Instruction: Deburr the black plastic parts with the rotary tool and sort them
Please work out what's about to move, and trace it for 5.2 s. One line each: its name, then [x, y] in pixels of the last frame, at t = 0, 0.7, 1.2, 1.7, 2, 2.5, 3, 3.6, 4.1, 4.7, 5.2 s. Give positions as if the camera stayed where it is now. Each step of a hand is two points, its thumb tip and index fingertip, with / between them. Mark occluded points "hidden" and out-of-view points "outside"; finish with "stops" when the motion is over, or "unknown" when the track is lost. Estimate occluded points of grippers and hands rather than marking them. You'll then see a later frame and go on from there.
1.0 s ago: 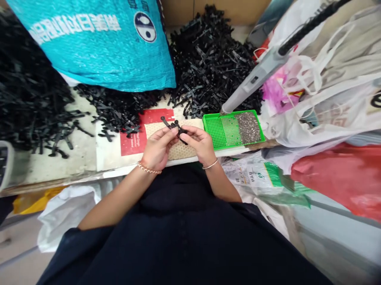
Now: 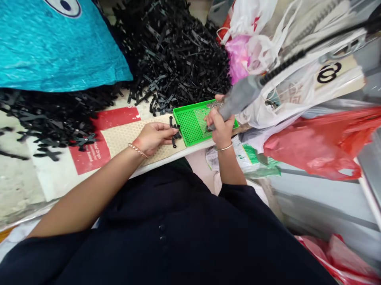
black plastic linkage assembly: [174, 132] [175, 133] [174, 133] [174, 133] [174, 133] [174, 133] [174, 133] [174, 133] [174, 133] [173, 134] [173, 120]
gray corded rotary tool: [235, 101] [235, 114] [233, 115] [232, 90] [219, 87] [218, 90] [219, 90] [218, 92] [214, 92] [196, 83] [207, 112]
left hand: [183, 131]/[175, 131] [183, 131]/[175, 131] [182, 132]/[175, 131] [183, 132]/[175, 132] [184, 132]/[174, 133] [184, 132]/[175, 133] [183, 133]/[175, 133] [184, 133]/[175, 133] [184, 133]/[175, 133] [183, 133]/[175, 133] [179, 120]/[169, 124]
right hand: [212, 107]/[213, 100] [214, 114]/[214, 112] [212, 115]/[211, 113] [209, 87]/[196, 82] [192, 83]/[188, 84] [192, 88]/[187, 86] [194, 87]/[189, 86] [193, 89]/[188, 87] [185, 93]/[184, 90] [169, 95]/[168, 95] [176, 131]/[186, 111]

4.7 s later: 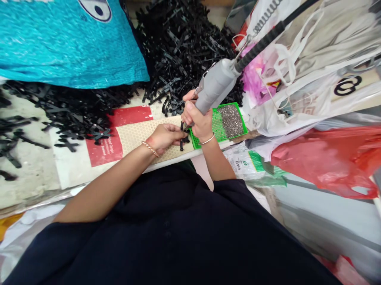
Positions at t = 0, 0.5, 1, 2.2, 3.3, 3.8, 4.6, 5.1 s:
black plastic linkage assembly: [183, 135] [186, 123] [181, 123] [180, 130] stops
gray corded rotary tool: [212, 89] [220, 117] [214, 116] [247, 124] [229, 103] [228, 103] [227, 105] [224, 106]
left hand: [193, 136]/[185, 135] [193, 124]/[182, 126] [190, 125]/[181, 127] [182, 125]/[181, 127] stops
right hand: [185, 99]/[183, 98] [188, 133]/[199, 115] [182, 132]/[190, 112] [228, 122]/[225, 119] [205, 100]/[200, 97] [201, 102]/[196, 96] [198, 106]/[192, 96] [194, 109]/[192, 101]

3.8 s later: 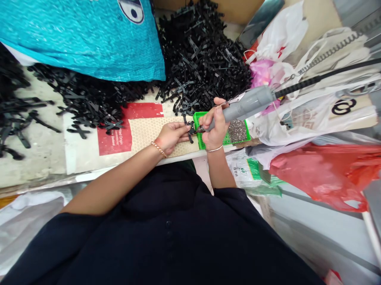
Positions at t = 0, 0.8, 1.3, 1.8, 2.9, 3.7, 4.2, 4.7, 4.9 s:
gray corded rotary tool: [240, 108] [239, 111] [236, 111] [219, 105] [255, 127] [254, 126] [264, 128] [235, 99] [235, 101]
right hand: [217, 105]/[209, 99] [213, 108]/[205, 99] [209, 110]/[205, 104] [192, 117]/[188, 113] [236, 125]/[234, 122] [235, 125]/[233, 122] [243, 121]/[239, 116] [214, 94]/[208, 93] [211, 97]/[209, 95]

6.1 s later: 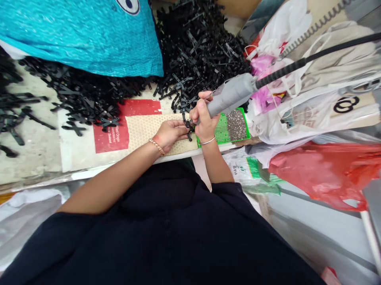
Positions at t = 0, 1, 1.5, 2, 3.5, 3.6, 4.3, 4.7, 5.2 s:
black plastic linkage assembly: [188, 126] [88, 89] hidden hidden hidden hidden hidden hidden hidden
gray corded rotary tool: [226, 98] hidden hidden [155, 147] [146, 106] stops
black plastic cross piece: hidden hidden hidden hidden hidden hidden [132, 136] [121, 128] [113, 133]
left hand: [192, 131]/[191, 127] [99, 107]/[100, 93] outside outside outside outside [134, 139]/[139, 136] [123, 133]/[132, 128] [116, 134]/[129, 130]

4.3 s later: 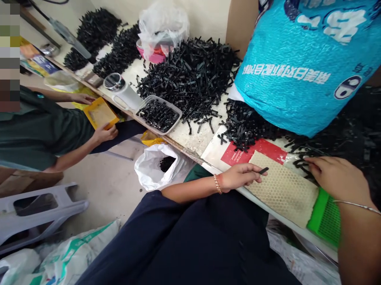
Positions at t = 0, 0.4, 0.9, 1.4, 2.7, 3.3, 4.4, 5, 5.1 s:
black plastic cross piece: [261, 172] [257, 161] [261, 167] [263, 169] [269, 174] [246, 159] [239, 160] [263, 172] [264, 173]
black plastic link arm: hidden hidden [296, 170] [275, 179] [272, 179] [252, 169] [244, 178] [264, 195] [264, 194]
small black plastic connector: hidden hidden hidden hidden hidden hidden [244, 149] [267, 163] [269, 166]
left hand: [262, 176]/[267, 176] [258, 166]/[263, 166] [268, 171]/[271, 171] [271, 168]/[271, 170] [279, 175]/[274, 177] [254, 163]/[243, 168] [246, 168]/[239, 173] [271, 187]/[257, 186] [274, 187]/[258, 187]
right hand: [309, 163]/[305, 159] [345, 158]/[340, 150] [318, 176]/[329, 173] [274, 182]/[277, 178] [275, 184]/[271, 179] [273, 169]/[268, 159] [244, 157]/[245, 143] [265, 173]/[265, 159] [268, 175]/[268, 160]

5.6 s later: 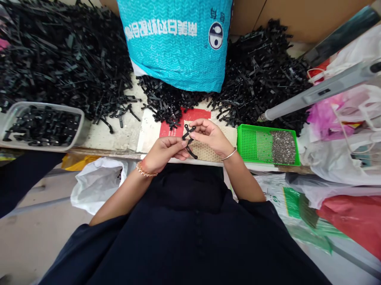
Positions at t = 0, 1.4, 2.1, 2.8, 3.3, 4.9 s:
black plastic cross piece: [186, 135] [188, 143] [187, 146] [187, 147] [184, 138] [214, 140]
black plastic link arm: [192, 153] [175, 133] [174, 135] [172, 140] [170, 130] [214, 125]
small black plastic connector: [189, 128] [184, 134] [183, 136] [183, 140] [179, 131] [218, 131]
left hand: [192, 143]/[188, 148] [188, 138]/[181, 141] [180, 146]/[179, 146] [176, 155]/[183, 150] [170, 139]/[178, 141] [220, 132]/[218, 136]
right hand: [189, 135]/[190, 127] [187, 141]/[191, 138] [187, 148]/[194, 135] [185, 154]/[195, 138] [178, 148]/[193, 132] [272, 108]/[302, 99]

